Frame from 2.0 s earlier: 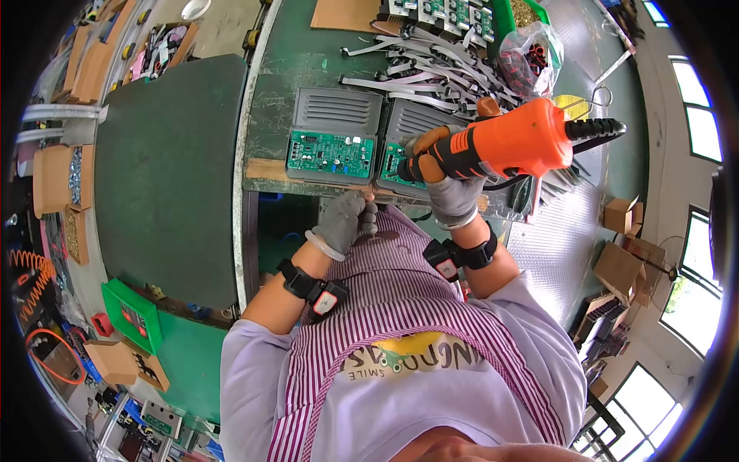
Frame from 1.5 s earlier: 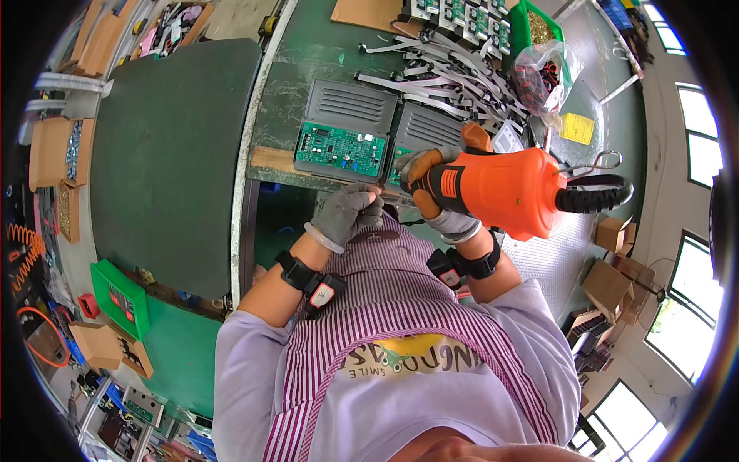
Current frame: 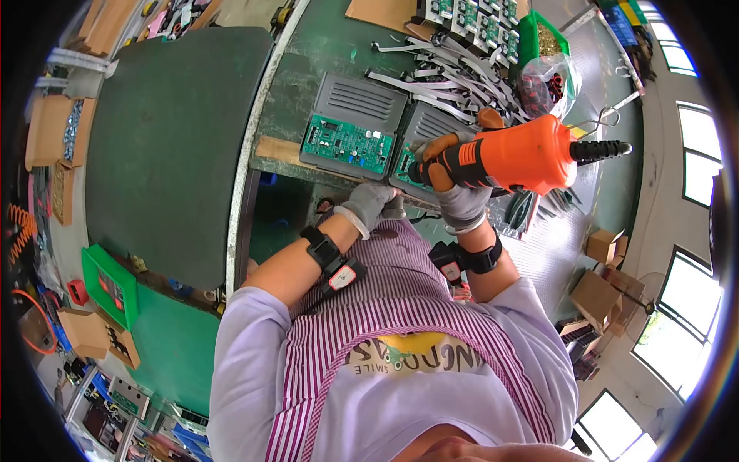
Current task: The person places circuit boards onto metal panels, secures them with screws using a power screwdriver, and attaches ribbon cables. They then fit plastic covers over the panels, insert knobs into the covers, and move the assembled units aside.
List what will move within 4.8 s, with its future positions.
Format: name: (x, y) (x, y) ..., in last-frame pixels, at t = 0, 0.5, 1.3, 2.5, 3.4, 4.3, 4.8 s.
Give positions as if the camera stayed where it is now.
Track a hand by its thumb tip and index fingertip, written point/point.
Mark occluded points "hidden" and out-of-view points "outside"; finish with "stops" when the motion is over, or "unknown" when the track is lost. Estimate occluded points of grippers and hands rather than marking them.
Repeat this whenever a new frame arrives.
orange power screwdriver: (508, 158) (557, 220) (577, 179) (496, 108) (540, 141) (505, 177) (485, 174)
left hand: (396, 188)/(399, 193) (368, 182)/(374, 187) (388, 167)/(392, 170) (372, 174)/(365, 127) (361, 138)/(360, 145) (351, 116)/(353, 124) (349, 119)/(354, 121)
right hand: (425, 172)/(430, 159) (493, 221)/(489, 196) (495, 166)/(498, 152) (410, 113)/(415, 106) (462, 129)/(461, 123) (417, 156)/(427, 149) (395, 156)/(404, 148)

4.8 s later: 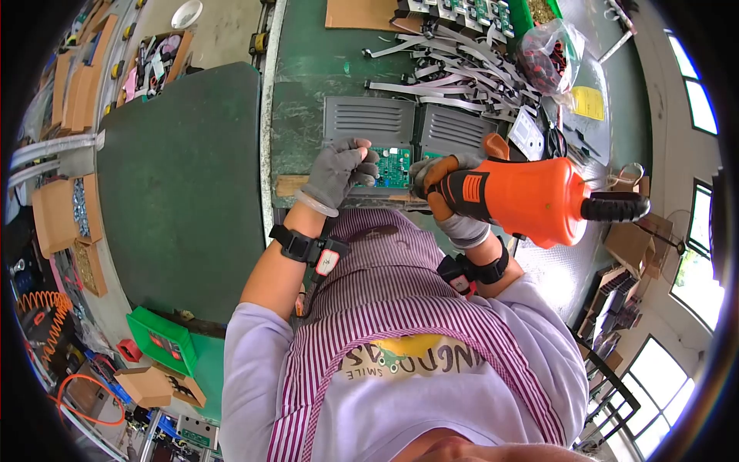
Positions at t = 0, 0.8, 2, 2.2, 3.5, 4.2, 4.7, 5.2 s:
orange power screwdriver: (514, 196) (521, 172) (393, 92) (377, 71) (405, 140) (447, 142) (551, 236) (539, 195)
left hand: (363, 147)/(368, 147) (331, 169)/(340, 184) (312, 182)/(320, 183) (313, 183)/(320, 183) (301, 197)/(305, 190) (306, 198)/(316, 198) (430, 190)/(435, 192) (609, 30)/(593, 22)
right hand: (424, 193)/(430, 181) (410, 201)/(403, 167) (293, 145)/(302, 134) (300, 133)/(303, 123) (307, 188)/(304, 177) (403, 272)/(406, 214) (564, 228)/(563, 226) (547, 183)/(542, 176)

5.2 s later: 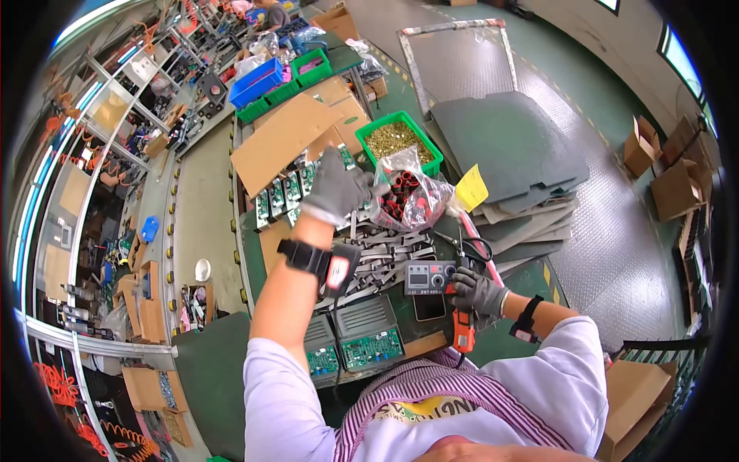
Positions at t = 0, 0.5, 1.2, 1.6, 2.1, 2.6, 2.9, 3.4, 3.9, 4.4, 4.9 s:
orange power screwdriver: (463, 318) (456, 322) hidden hidden hidden hidden (446, 324) stops
left hand: (353, 166)/(363, 160) (251, 302)/(274, 295) outside outside outside outside outside/(322, 460) (308, 411)/(304, 403) (306, 378)/(283, 359) stops
right hand: (465, 303)/(453, 302) (454, 291)/(444, 274) (329, 432)/(327, 428) (345, 431)/(337, 426) outside outside (286, 401)/(283, 394) (333, 258)/(340, 248) (310, 263)/(305, 255) (300, 357)/(297, 353) (295, 359)/(295, 357)

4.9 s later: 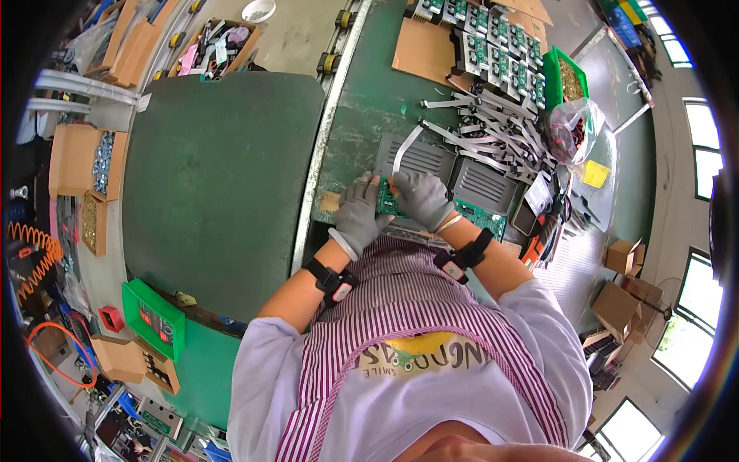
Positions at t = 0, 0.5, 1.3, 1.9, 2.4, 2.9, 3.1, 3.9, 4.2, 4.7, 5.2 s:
gray panel with circuit board: (413, 176) (413, 176) (413, 176) (413, 176) (413, 176) (418, 185) (416, 188) (313, 206) (218, 285) (214, 268) (212, 259)
gray panel with circuit board: (480, 199) (480, 199) (480, 199) (480, 199) (480, 199) (479, 204) (485, 206) (555, 172) (441, 142) (371, 133) (272, 193)
gray ribbon cable: hidden hidden (471, 175) (469, 177) (469, 177) (462, 180) (463, 176) (550, 137) (439, 108) (336, 190) (280, 241)
left hand: (388, 218)/(375, 177) (391, 218)/(392, 182) (389, 231)/(392, 181) (391, 229)/(391, 182) (388, 229)/(392, 182) (390, 230)/(396, 183) (389, 232)/(396, 183) (262, 267)/(273, 203) (172, 300)/(203, 276) (171, 257)/(195, 258) (210, 252)/(205, 247)
right hand: (398, 187)/(401, 184) (441, 123)/(434, 117) (481, 210)/(480, 200) (482, 217)/(482, 212) (483, 215)/(484, 212) (476, 219)/(475, 211) (479, 221)/(479, 211) (539, 232)/(575, 176) (444, 214)/(450, 146) (363, 107)/(344, 105) (239, 165)/(247, 174)

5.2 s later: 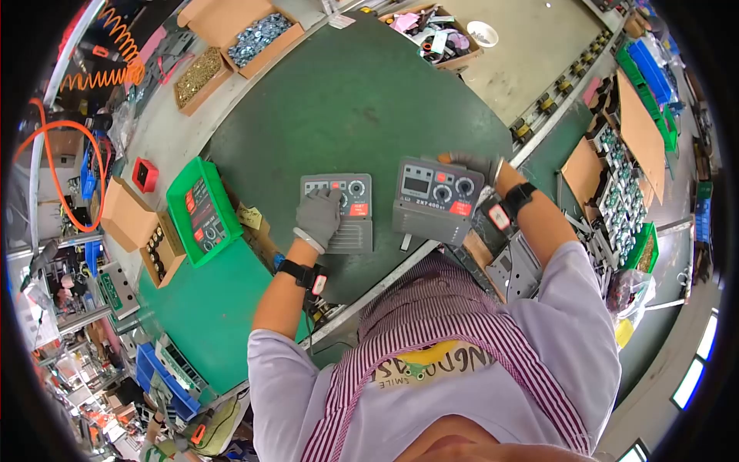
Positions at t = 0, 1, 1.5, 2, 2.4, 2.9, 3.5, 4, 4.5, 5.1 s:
gray panel with circuit board: (338, 213) (348, 200) (348, 200) (348, 200) (348, 200) (354, 219) (352, 217) (333, 212) stops
handful of red-and-black knobs: hidden hidden hidden hidden hidden hidden (629, 296) (583, 235) (445, 227) (344, 270)
left hand: (338, 205)/(336, 196) (447, 198)/(443, 188) (451, 187)/(441, 174) (470, 185)/(464, 175) (448, 160)/(438, 151) (358, 187)/(348, 180) (365, 191)/(352, 182) (556, 204)/(567, 226) (412, 213)/(440, 204) (338, 260)/(355, 255)
right hand: (441, 162)/(438, 173) (482, 194)/(488, 183) (634, 300)/(635, 297) (628, 290)/(630, 290) (622, 290)/(630, 292) (632, 287)/(634, 285) (634, 302)/(632, 301) (590, 245)/(597, 228) (467, 236)/(460, 205) (357, 263)/(347, 232)

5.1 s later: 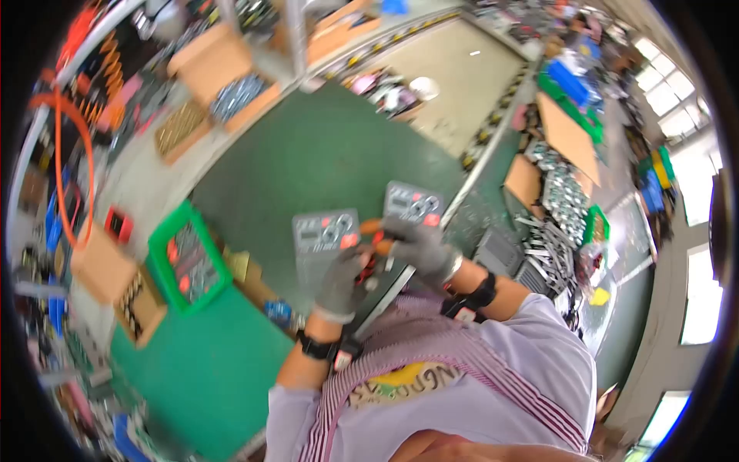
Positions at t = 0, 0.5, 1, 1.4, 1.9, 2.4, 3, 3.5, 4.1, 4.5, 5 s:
handful of red-and-black knobs: (369, 263) (349, 277) (356, 279) (332, 298) (323, 300) (326, 300) (328, 305) (344, 294) (350, 287) (347, 284) (333, 304)
red-and-black knob: hidden hidden (367, 254) (346, 220) (331, 232) stops
red-and-black knob: hidden hidden hidden hidden hidden hidden hidden hidden hidden (348, 269) (369, 206)
left hand: (363, 256)/(374, 253) (337, 264)/(352, 254) (354, 279)/(357, 271) (322, 283)/(333, 281) (309, 288)/(322, 286) (313, 288)/(325, 286) (308, 289)/(324, 290) (327, 268)/(342, 266) (343, 268)/(353, 270) (339, 271)/(346, 273) (318, 286)/(331, 287)
right hand: (383, 250)/(368, 230) (358, 277)/(349, 257) (369, 262)/(364, 249) (352, 225)/(347, 214) (338, 234)/(334, 224) (331, 228)/(331, 226) (334, 237)/(323, 234) (351, 286)/(341, 273) (357, 277)/(348, 265) (356, 278)/(348, 262) (369, 214)/(365, 204)

